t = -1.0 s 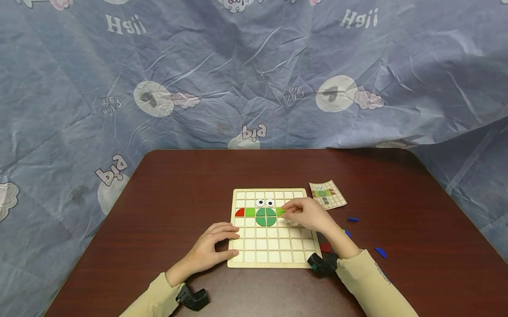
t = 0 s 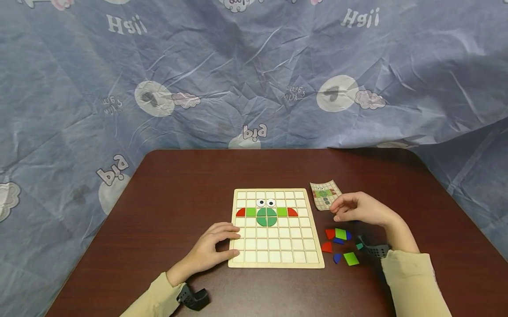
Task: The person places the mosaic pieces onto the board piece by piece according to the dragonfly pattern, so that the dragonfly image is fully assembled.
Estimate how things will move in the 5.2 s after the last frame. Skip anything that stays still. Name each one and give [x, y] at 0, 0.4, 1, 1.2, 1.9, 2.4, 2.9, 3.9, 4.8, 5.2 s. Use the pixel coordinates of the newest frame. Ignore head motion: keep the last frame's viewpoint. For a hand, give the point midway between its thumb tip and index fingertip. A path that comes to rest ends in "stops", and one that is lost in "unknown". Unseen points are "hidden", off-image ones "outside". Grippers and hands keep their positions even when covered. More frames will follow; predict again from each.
red quarter-circle piece: [330, 233] [330, 233] [330, 232] [330, 231] [308, 219] [298, 222] [295, 224] [294, 223] stops
right hand: [339, 215] [337, 229] [333, 234] [332, 233] [314, 222] [306, 223] [302, 224] [302, 224] [298, 227] [298, 227]

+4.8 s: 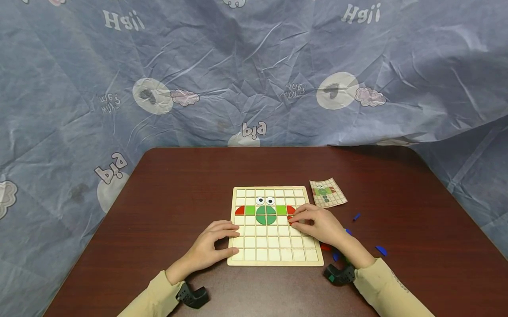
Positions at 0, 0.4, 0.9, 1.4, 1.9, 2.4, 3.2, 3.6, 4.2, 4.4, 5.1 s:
light green square piece: [342, 236] [342, 236] [342, 236] [342, 236] [339, 232] [337, 229] [307, 217] [292, 215] [284, 218] stops
right hand: [297, 226] [298, 226] [302, 221] [328, 226] [342, 229] [341, 229] [312, 215] [297, 212] [290, 216] [290, 216] [288, 220]

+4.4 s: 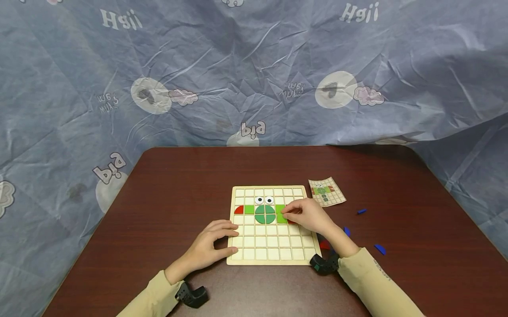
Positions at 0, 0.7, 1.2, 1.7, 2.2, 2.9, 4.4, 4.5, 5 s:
light green square piece: [348, 255] [348, 255] [348, 255] [348, 255] [348, 255] [348, 255] [342, 225] [339, 221] [315, 210]
right hand: [289, 216] [287, 219] [302, 209] [331, 202] [359, 204] [356, 243] [348, 227] [344, 223] [319, 212]

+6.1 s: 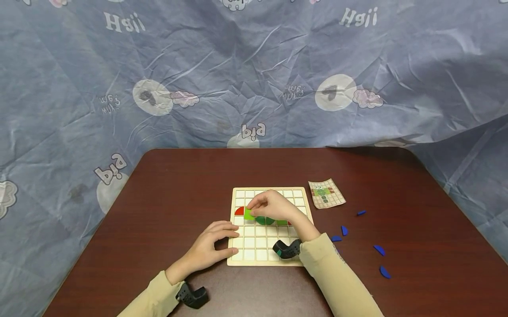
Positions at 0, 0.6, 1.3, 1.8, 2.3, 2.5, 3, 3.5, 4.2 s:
red quarter-circle piece: [326, 245] [326, 245] [326, 245] [326, 245] [326, 245] [326, 245] [326, 245] [323, 242] [314, 215]
right hand: [254, 212] [254, 217] [270, 199] [309, 193] [338, 209] [336, 219] [330, 237] [332, 243] [322, 219]

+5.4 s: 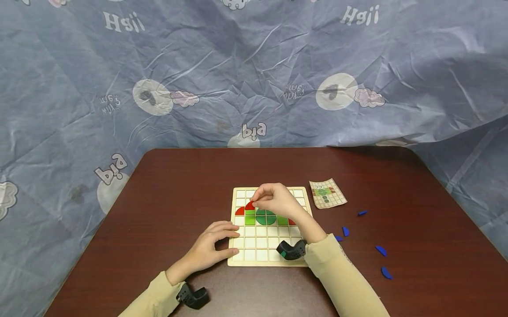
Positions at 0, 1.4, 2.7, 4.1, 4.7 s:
red quarter-circle piece: [250, 206] [240, 221] stops
right hand: [259, 204] [245, 217] [312, 192] [369, 209] [365, 210]

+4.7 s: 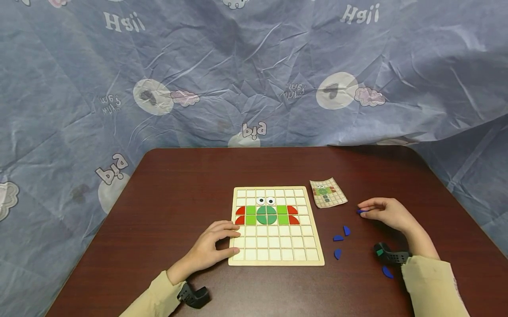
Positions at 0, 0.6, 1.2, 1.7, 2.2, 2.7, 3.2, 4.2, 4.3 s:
blue semicircle piece: [360, 211] [343, 197] [316, 200] [286, 213] [267, 224] [265, 231] stops
right hand: [365, 209] [346, 196] [320, 202] [292, 213] [273, 222] [269, 227] [269, 230] [309, 217] [315, 217]

